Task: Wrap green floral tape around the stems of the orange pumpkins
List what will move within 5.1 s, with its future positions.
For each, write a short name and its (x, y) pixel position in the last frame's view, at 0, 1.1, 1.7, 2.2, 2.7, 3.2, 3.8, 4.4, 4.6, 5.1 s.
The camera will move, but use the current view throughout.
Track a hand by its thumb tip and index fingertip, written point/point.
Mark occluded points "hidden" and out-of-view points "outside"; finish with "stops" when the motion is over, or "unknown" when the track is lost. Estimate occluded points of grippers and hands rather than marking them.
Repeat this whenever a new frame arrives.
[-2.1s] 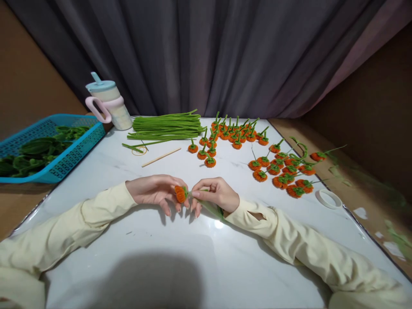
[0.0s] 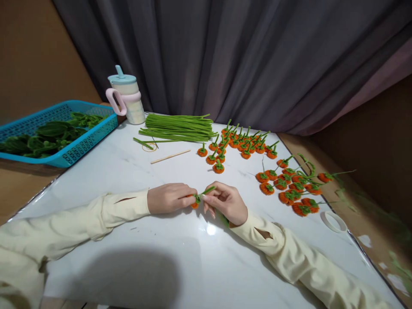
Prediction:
left hand: (189, 201)/(194, 205) (185, 198)/(196, 198) (187, 197)/(201, 196) (184, 198)/(199, 197) (188, 197)/(197, 199) (194, 198)/(196, 197) (192, 203)/(197, 200) (190, 201)/(196, 197) (190, 200)/(196, 196) (194, 199)/(196, 192)
right hand: (202, 196)/(206, 198) (200, 198)/(203, 200) (200, 198)/(203, 200) (199, 198)/(199, 202) (200, 200)/(200, 204) (202, 200)/(204, 199) (206, 206)/(200, 202) (203, 204)/(204, 203) (202, 203)/(204, 202) (204, 196)/(203, 199)

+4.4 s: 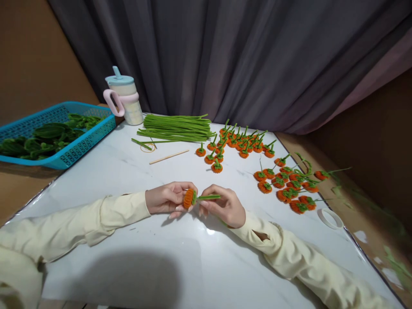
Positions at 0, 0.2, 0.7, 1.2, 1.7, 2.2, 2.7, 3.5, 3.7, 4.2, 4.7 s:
orange pumpkin with green stem: (190, 198) (190, 199) (192, 194) (192, 196) (192, 196) (193, 198) (192, 199) (196, 191) (196, 195) (196, 202) (196, 204)
left hand: (188, 200)/(195, 196) (189, 199)/(195, 195) (192, 199)/(194, 191) (194, 200)/(194, 192) (194, 201)/(195, 193) (194, 203)/(195, 195) (194, 201)/(195, 196) (194, 188)/(198, 187) (191, 200)/(204, 189) (192, 197)/(201, 203) (193, 201)/(200, 204)
right hand: (201, 203)/(203, 202) (201, 202)/(202, 201) (202, 195)/(201, 198) (200, 198)/(201, 198) (201, 199)/(203, 194) (200, 202)/(202, 195) (200, 202)/(199, 199) (202, 192)/(207, 191) (204, 193)/(208, 191) (204, 202)/(204, 197) (201, 204)/(203, 200)

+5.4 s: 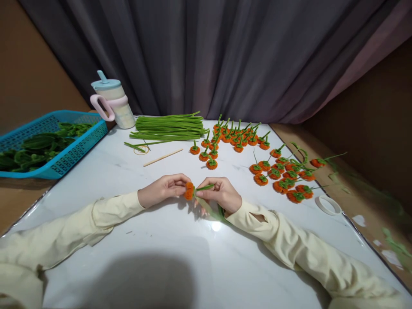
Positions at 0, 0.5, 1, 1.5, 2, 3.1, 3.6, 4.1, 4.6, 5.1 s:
left hand: (190, 190)/(190, 187) (191, 197)/(198, 189) (190, 194)/(192, 195) (192, 195)/(190, 194) (190, 187)/(190, 188) (182, 192)/(194, 188) (182, 196)/(194, 192) stops
right hand: (196, 194)/(199, 194) (197, 189)/(200, 190) (198, 197)/(199, 195) (196, 198)/(198, 187) (195, 198)/(198, 185) (197, 188)/(209, 179) (194, 190)/(207, 181) (194, 192)/(199, 184) (194, 191)/(202, 182) (193, 194)/(199, 188)

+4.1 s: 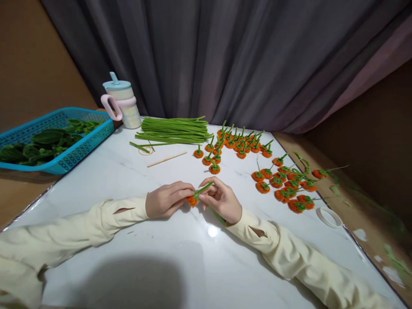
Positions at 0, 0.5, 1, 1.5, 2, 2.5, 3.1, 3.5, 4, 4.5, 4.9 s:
left hand: (186, 199)/(196, 196) (184, 197)/(196, 194) (185, 200)/(196, 195) (185, 200)/(198, 195) (185, 201)/(198, 198) (187, 204)/(201, 199) (186, 199)/(196, 199) (191, 201)/(194, 199) (195, 199)/(194, 197) (196, 200)/(193, 198) (190, 200)/(196, 198)
right hand: (198, 196)/(203, 188) (199, 195)/(206, 187) (197, 197)/(202, 192) (198, 196)/(203, 191) (198, 200)/(201, 193) (197, 202)/(201, 193) (198, 203)/(201, 194) (201, 204)/(202, 194) (201, 205)/(202, 197) (199, 207)/(200, 203) (199, 207)/(200, 207)

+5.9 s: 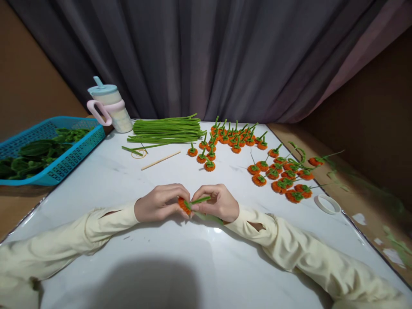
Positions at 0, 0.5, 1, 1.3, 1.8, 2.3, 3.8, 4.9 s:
orange pumpkin with green stem: (185, 206) (185, 207) (180, 216) (179, 213) (182, 208) (180, 211) (181, 201) (173, 222)
green floral tape roll: (221, 219) (225, 214) (229, 210) (228, 209) (221, 221) (221, 223) (227, 214) (225, 212)
left hand: (187, 205)/(190, 207) (191, 210)/(186, 209) (186, 221)/(184, 217) (186, 212)/(182, 215) (178, 207)/(188, 203) (183, 220)/(182, 214) (182, 195)/(186, 198) (181, 214)/(180, 223)
right hand: (189, 211)/(194, 205) (191, 209)/(191, 209) (194, 217)/(185, 218) (195, 219)/(184, 216) (189, 208)/(190, 207) (188, 214)/(190, 212) (192, 208)/(186, 210) (191, 225)/(183, 224)

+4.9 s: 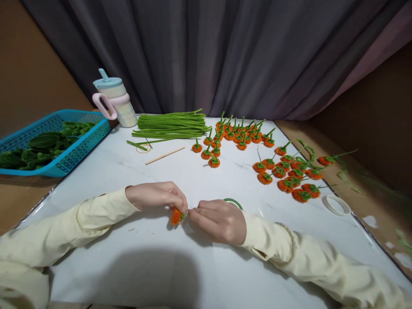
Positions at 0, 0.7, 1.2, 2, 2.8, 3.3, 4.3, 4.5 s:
orange pumpkin with green stem: (178, 216) (183, 203) (186, 204) (184, 203) (185, 186) (185, 190) (189, 191) (189, 191)
green floral tape roll: (230, 209) (230, 208) (231, 208) (231, 208) (229, 222) (226, 220) (224, 224) (225, 224)
left hand: (185, 209)/(184, 218) (184, 215)/(196, 201) (185, 200)/(188, 204) (184, 193)/(194, 200) (181, 186)/(189, 181) (185, 191)/(189, 190) (195, 202)/(188, 215) (193, 201)/(187, 216)
right hand: (195, 220)/(187, 219) (198, 213)/(190, 209) (199, 214)/(194, 209) (197, 215)/(192, 213) (197, 196)/(201, 187) (196, 197)/(194, 193) (193, 210)/(197, 195) (194, 210)/(198, 197)

